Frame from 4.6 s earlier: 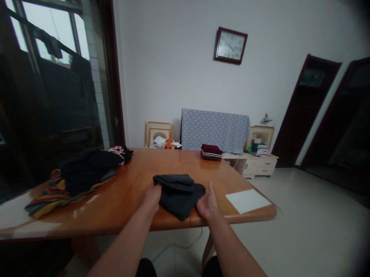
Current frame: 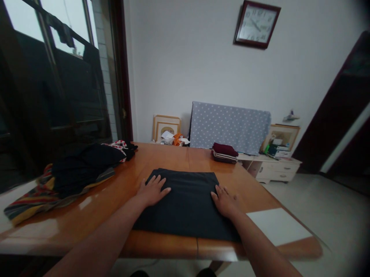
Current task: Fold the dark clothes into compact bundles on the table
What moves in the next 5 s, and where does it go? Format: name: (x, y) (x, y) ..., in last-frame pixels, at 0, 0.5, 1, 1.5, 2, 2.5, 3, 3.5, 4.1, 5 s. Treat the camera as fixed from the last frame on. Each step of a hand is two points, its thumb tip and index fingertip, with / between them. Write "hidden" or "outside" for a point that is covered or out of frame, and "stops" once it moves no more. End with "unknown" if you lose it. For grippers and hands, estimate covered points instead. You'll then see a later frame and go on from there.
dark gray garment: (186, 205) (186, 205) (189, 206) (187, 207) (187, 207) (187, 208) (186, 208) (187, 207) (184, 206) (183, 224)
left hand: (170, 189)/(166, 180) (165, 182)/(165, 178) (169, 173)/(172, 168) (170, 176)/(174, 173) (168, 176)/(171, 169) (169, 171)/(166, 168) (166, 173)/(165, 169) (166, 173)/(165, 171) (154, 179)/(158, 178) (138, 231)/(137, 227)
right hand: (212, 193)/(216, 187) (210, 192)/(210, 184) (215, 181)/(214, 177) (212, 181)/(208, 178) (212, 182)/(211, 176) (210, 177)/(212, 178) (212, 178)/(212, 171) (212, 179)/(212, 179) (222, 186)/(218, 185) (239, 244)/(232, 236)

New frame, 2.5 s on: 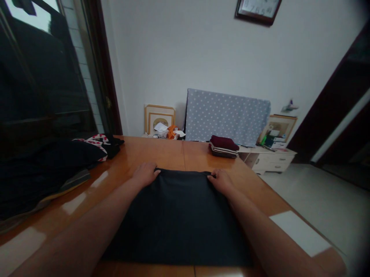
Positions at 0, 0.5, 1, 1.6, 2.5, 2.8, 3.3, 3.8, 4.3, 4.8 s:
dark gray garment: (182, 217) (181, 218) (182, 218) (177, 227) (173, 271) outside stops
left hand: (160, 171)/(157, 168) (157, 174)/(156, 168) (156, 174)/(155, 172) (138, 187)/(144, 184) (107, 272)/(107, 265) (127, 222)/(127, 227) (159, 222)/(156, 204) (158, 223)/(152, 201) stops
right hand: (210, 177)/(211, 178) (211, 178)/(211, 169) (212, 179)/(211, 178) (225, 192)/(220, 190) (251, 273)/(242, 261) (255, 239)/(244, 238) (189, 226)/(198, 205) (207, 228)/(220, 207) (218, 230)/(229, 210) (183, 220)/(198, 198)

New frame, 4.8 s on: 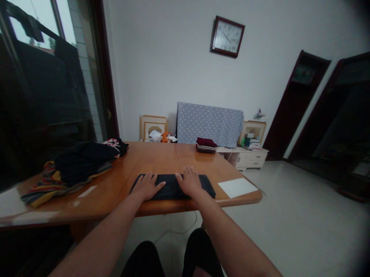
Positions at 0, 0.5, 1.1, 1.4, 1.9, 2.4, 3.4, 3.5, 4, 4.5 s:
dark gray garment: (172, 186) (172, 186) (172, 186) (172, 186) (166, 185) (165, 185) (159, 183) (158, 183) (156, 184) (155, 185)
right hand: (178, 175)/(186, 169) (181, 187)/(192, 179) (211, 180)/(212, 185) (206, 183)/(211, 188) (203, 185)/(207, 186) (203, 182)/(203, 183) (194, 179)/(194, 176) (193, 178)/(194, 176) (190, 179)/(191, 178) (187, 181)/(185, 180)

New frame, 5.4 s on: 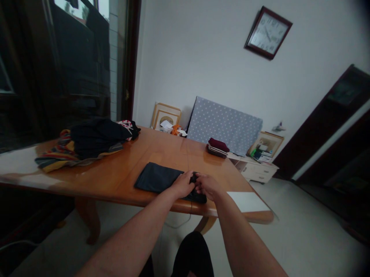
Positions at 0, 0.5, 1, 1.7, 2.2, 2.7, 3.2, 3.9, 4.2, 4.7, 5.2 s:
dark gray garment: (171, 180) (169, 180) (170, 179) (171, 180) (171, 181) (170, 182) (170, 179) (168, 178) (165, 176) stops
left hand: (192, 186)/(196, 173) (192, 187)/(196, 174) (191, 191)/(197, 183) (190, 192)/(195, 187) (202, 208)/(197, 185) (188, 204)/(193, 194) (172, 199)/(182, 193) (161, 178)/(164, 176) (149, 162)/(156, 168) (146, 156)/(148, 164) (148, 160)/(145, 159)
right hand: (197, 181)/(194, 176) (196, 188)/(195, 179) (197, 187)/(196, 179) (202, 191)/(201, 193) (201, 187)/(204, 181) (209, 193)/(205, 183) (202, 200)/(197, 190) (187, 177)/(185, 173) (175, 161)/(173, 166) unknown

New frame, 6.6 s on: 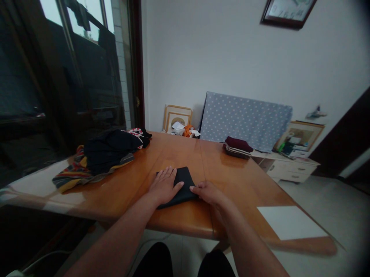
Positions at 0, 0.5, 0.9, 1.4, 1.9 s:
left hand: (183, 184)/(177, 171) (182, 183)/(177, 171) (182, 184)/(178, 171) (181, 184)/(177, 171) (150, 170)/(154, 166)
right hand: (191, 187)/(198, 195) (179, 172)/(180, 165) unknown

